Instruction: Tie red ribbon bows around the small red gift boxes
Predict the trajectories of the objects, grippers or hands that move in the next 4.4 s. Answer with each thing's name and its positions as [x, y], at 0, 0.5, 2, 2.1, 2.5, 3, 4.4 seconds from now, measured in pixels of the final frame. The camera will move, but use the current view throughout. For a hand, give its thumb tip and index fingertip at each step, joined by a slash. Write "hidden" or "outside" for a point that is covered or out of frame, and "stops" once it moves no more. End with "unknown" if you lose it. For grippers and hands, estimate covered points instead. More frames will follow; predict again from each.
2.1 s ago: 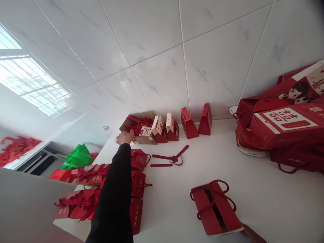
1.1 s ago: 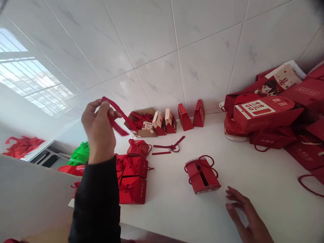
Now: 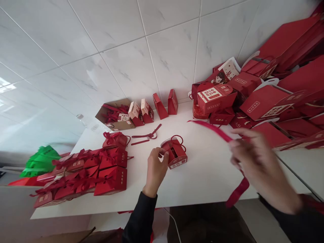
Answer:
small red gift box with cord handles: [175, 153] [184, 169] [184, 169] [184, 169] [184, 169] [188, 169] [186, 170]
red satin ribbon: [190, 161] [192, 144] [205, 187] [206, 183] [197, 178] [207, 166] [208, 175]
left hand: [167, 153]/[166, 155] [157, 156]/[153, 150] [193, 177]/[198, 192] [192, 176]/[194, 187] [202, 180]/[205, 189] [192, 172]/[192, 164] [193, 173]/[198, 171]

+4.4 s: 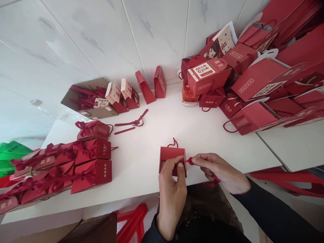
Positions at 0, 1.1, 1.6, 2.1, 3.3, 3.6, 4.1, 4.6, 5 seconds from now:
red satin ribbon: [195, 161] [193, 161] [182, 155] [167, 158] [151, 165] [153, 168] [174, 160] [168, 162] [175, 157]
left hand: [180, 162]/[185, 158] [181, 161]/[186, 165] [167, 166]/[167, 161] [155, 166]/[155, 162] [123, 168]/[124, 174] [114, 172]/[112, 178] [157, 165]/[158, 157] [139, 161]/[143, 163] [158, 165]/[155, 155]
right hand: [189, 157]/[191, 167] [188, 160]/[186, 165] [179, 162]/[176, 157] [163, 159]/[168, 164] [168, 164]/[164, 147] [191, 150]/[185, 143] [190, 161]/[189, 165] [188, 156]/[190, 163] [183, 159]/[186, 151]

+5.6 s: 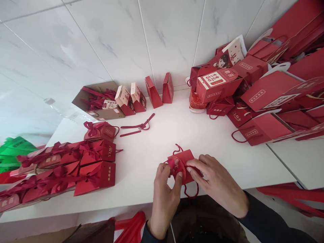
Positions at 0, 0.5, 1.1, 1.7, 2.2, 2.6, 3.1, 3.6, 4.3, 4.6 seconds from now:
small red gift box with cord handles: [182, 167] [186, 167] [186, 167] [189, 169] [190, 169] [190, 167] [193, 173] stops
red satin ribbon: [180, 164] [186, 164] [178, 161] [185, 157] [183, 155] [183, 159] [178, 155] [196, 168] [185, 170] [184, 171]
left hand: [180, 171]/[181, 161] [173, 168]/[170, 166] [180, 163]/[183, 159] [185, 161]/[192, 159] [180, 159]/[189, 155] [193, 161]/[196, 168] [175, 155]/[185, 162] [174, 152]/[184, 160] [182, 164]/[186, 159] [184, 164]/[188, 163]
right hand: [190, 167]/[185, 166] [205, 154]/[199, 148] [198, 161]/[196, 164] [198, 156]/[198, 161] [192, 154]/[188, 155] [179, 158]/[173, 157] [186, 153]/[177, 149] [195, 151]/[190, 158] [189, 156]/[185, 163] [188, 162]/[187, 165]

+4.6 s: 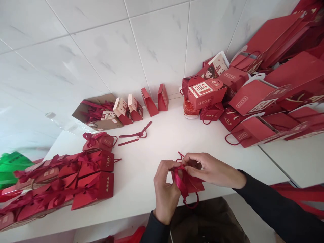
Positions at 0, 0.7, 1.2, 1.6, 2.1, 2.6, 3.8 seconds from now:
red satin ribbon: [180, 177] [183, 172] [184, 173] [185, 173] [186, 176] [189, 175] [182, 168]
left hand: [180, 170]/[183, 168] [163, 176]/[172, 184] unknown
right hand: [183, 168]/[182, 171] [200, 160]/[198, 163] [204, 166]/[198, 161] [200, 168]/[198, 172] [205, 166]/[203, 167] [199, 163]/[198, 164] [190, 174]/[173, 164]

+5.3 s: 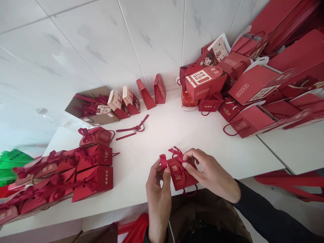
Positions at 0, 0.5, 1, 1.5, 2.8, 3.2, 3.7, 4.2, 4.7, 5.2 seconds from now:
red satin ribbon: [177, 158] [176, 160] [177, 160] [178, 166] [179, 163] [182, 164] [179, 167] [179, 162] [181, 164] [180, 161]
left hand: [168, 166]/[162, 157] [163, 166]/[164, 166] [167, 168]/[167, 159] [175, 168]/[178, 166] [171, 163]/[177, 162] [166, 169]/[171, 167] [170, 168]/[174, 161] [174, 162]/[177, 163] [178, 159]/[180, 163] [182, 161]/[189, 163]
right hand: [185, 161]/[184, 163] [185, 165]/[180, 158] [182, 165]/[180, 168] [186, 167]/[178, 162] [188, 162]/[183, 156] [194, 165]/[194, 168] [184, 173]/[179, 167] [184, 165]/[181, 165] [190, 171]/[180, 169] [188, 160]/[178, 158]

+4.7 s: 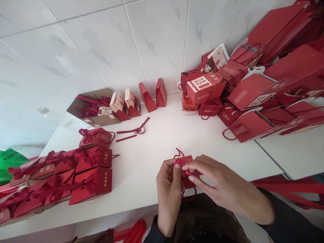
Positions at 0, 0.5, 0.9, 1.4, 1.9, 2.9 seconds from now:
left hand: [180, 161]/[182, 166] [184, 163]/[190, 166] [182, 160]/[188, 166] [181, 160]/[188, 169] [185, 171]/[185, 168] [176, 172]/[181, 169]
right hand: [191, 173]/[181, 172] [189, 163]/[179, 160] [190, 162]/[187, 163] [189, 168]/[187, 171] [189, 168]/[180, 162] [185, 163]/[177, 162]

